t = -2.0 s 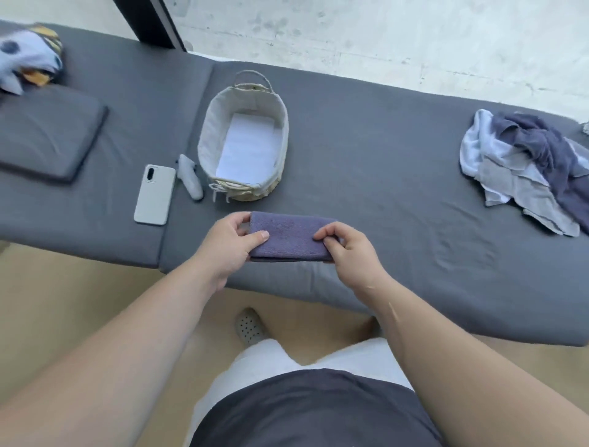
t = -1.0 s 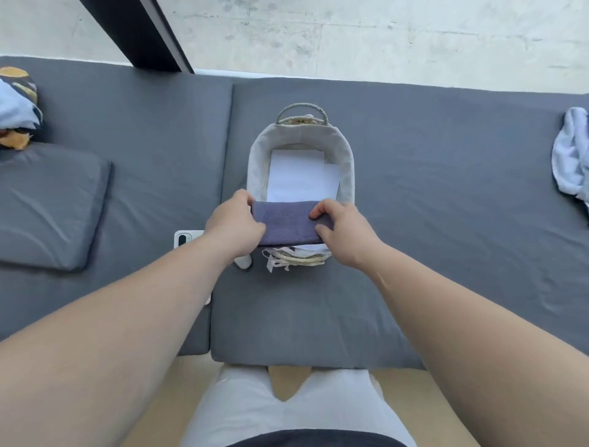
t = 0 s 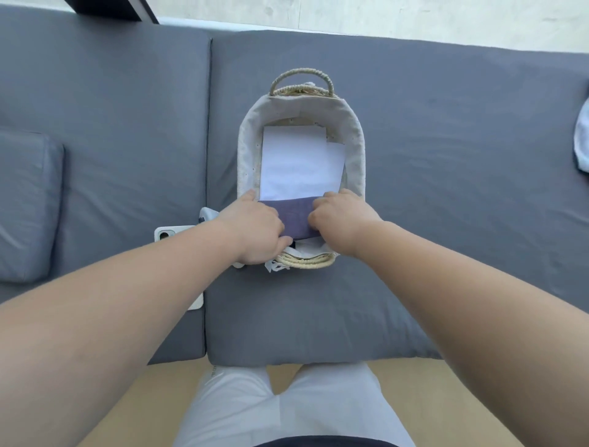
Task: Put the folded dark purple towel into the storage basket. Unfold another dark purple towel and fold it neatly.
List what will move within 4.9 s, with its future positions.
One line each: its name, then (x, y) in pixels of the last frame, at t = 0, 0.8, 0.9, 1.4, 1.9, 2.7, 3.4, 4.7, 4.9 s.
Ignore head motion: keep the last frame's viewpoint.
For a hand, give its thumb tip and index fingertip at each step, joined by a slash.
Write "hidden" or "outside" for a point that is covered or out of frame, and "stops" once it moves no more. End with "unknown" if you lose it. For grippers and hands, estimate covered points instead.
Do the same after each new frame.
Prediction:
left hand: (289, 236)/(268, 239) (292, 242)/(283, 222) (294, 239)/(283, 221) (295, 254)/(289, 230) (406, 357)/(384, 304) outside outside outside outside
right hand: (328, 221)/(319, 228) (326, 240)/(310, 222) (329, 239)/(311, 221) (359, 238)/(356, 218) (503, 355)/(517, 305) outside outside outside outside

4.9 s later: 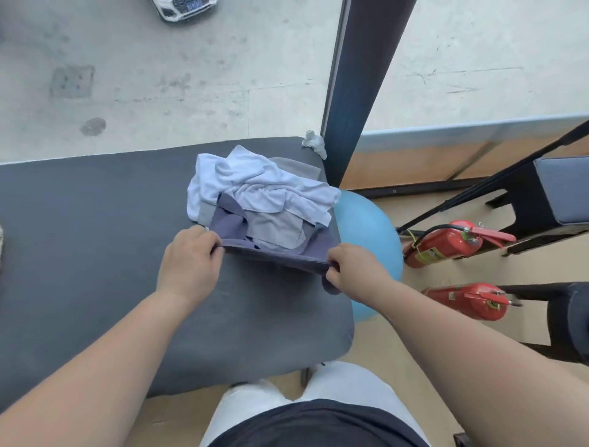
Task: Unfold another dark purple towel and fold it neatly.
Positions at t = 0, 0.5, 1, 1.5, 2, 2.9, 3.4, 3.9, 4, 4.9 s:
dark purple towel: (271, 255) (209, 361) (172, 415) (223, 337) (226, 319) (211, 320) (207, 318) (174, 319) (174, 320) (168, 315)
left hand: (216, 248)/(215, 252) (129, 358)/(104, 376) (115, 362)/(94, 374) (166, 296)/(167, 300) (191, 280)/(179, 256) (173, 315)/(158, 287) (110, 308)/(110, 316) (105, 318)/(90, 312) (108, 341)/(90, 335) (110, 377)/(85, 386)
right hand: (333, 269)/(336, 271) (299, 367)/(297, 365) (275, 357)/(279, 364) (286, 286)/(293, 293) (267, 277)/(278, 254) (237, 289)/(256, 263) (173, 323)/(179, 295) (117, 326)/(129, 305) (100, 332)/(110, 307) (87, 300)/(106, 283)

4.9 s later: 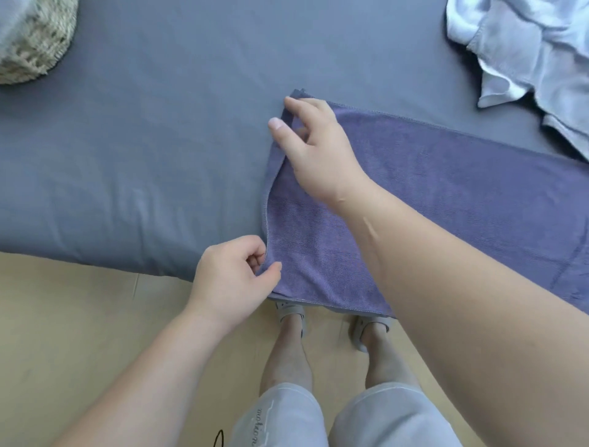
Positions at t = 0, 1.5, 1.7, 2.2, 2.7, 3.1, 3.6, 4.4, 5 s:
dark purple towel: (428, 203) (503, 240) (541, 243) (516, 247) (563, 241) (538, 238) (402, 183) (362, 187) (402, 188)
left hand: (274, 266)/(252, 272) (553, 330)/(557, 323) (584, 336)/outside outside (463, 270)/(449, 264) (440, 273)/(430, 280) (298, 224)/(281, 229) (429, 301)/(426, 289) (478, 291)/(470, 299)
right hand: (271, 123)/(286, 106) outside outside outside (489, 205)/(489, 169) (447, 170)/(468, 141) (305, 131)/(317, 88) (473, 153)/(469, 135) (526, 149)/(543, 115)

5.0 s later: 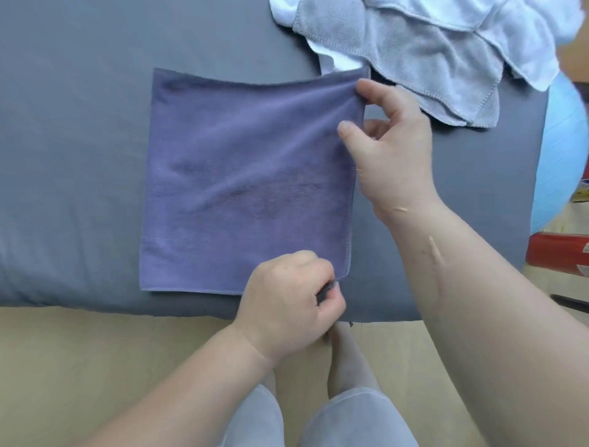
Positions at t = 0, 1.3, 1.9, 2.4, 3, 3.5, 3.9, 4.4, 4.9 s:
dark purple towel: (250, 184) (255, 184) (254, 200) (257, 222) (256, 199) (251, 207) (254, 229) (256, 230) (242, 233)
left hand: (323, 282)/(313, 291) (217, 114)/(188, 66) (263, 202)/(219, 122) (243, 170)/(209, 112) (196, 92)/(190, 91) (159, 181)/(170, 169) (164, 266)/(176, 264) (169, 277)/(177, 279) (182, 227)/(182, 217)
right hand: (347, 125)/(359, 86) (275, 163)/(296, 122) (261, 197)/(282, 139) (284, 154)/(295, 114) (317, 101)/(315, 90) (338, 180)/(325, 174) (346, 257)/(331, 257) (344, 268)/(332, 271) (259, 239)/(274, 219)

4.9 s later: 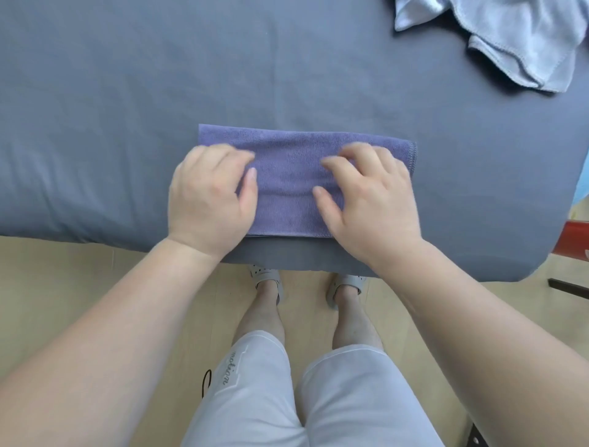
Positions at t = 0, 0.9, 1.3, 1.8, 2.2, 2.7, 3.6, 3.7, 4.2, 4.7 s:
dark purple towel: (299, 183) (299, 183) (299, 183) (299, 183) (287, 183) (290, 178) (359, 184) (356, 182) (349, 182) (349, 182)
left hand: (246, 167)/(243, 158) (295, 184)/(243, 121) (279, 192)/(237, 123) (235, 184)/(187, 146) (243, 181)/(212, 155) (244, 169)/(240, 147) (366, 176)/(362, 145) (375, 187)/(356, 138) (378, 197)/(357, 139) (367, 202)/(330, 145)
right hand: (321, 186)/(333, 169) (284, 184)/(312, 120) (342, 179)/(372, 131) (267, 190)/(307, 138) (266, 190)/(306, 139) (274, 184)/(305, 136) (395, 190)/(411, 175) (402, 192)/(412, 177) (375, 195)/(384, 149) (373, 196)/(371, 147)

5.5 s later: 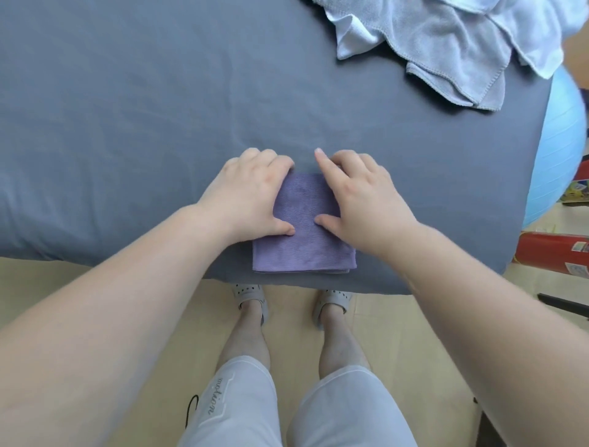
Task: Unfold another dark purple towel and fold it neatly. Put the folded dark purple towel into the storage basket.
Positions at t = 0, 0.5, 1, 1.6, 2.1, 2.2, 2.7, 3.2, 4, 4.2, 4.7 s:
dark purple towel: (305, 219) (309, 211) (303, 188) (302, 195) (298, 188) (298, 188) (298, 188) (297, 195) hidden hidden hidden
left hand: (297, 230)/(289, 169) (291, 195)/(282, 175) (266, 168)/(279, 153) (291, 217)/(287, 163) (292, 202)/(293, 158) (288, 201)/(292, 157) (279, 191)/(280, 150) (289, 199)/(281, 148) unknown
right hand: (316, 222)/(322, 153) (327, 200)/(332, 177) (343, 191)/(324, 166) (314, 261)/(315, 205) (282, 181)/(319, 137) (275, 177)/(317, 135) (284, 188)/(310, 146) (303, 204)/(313, 167) unknown

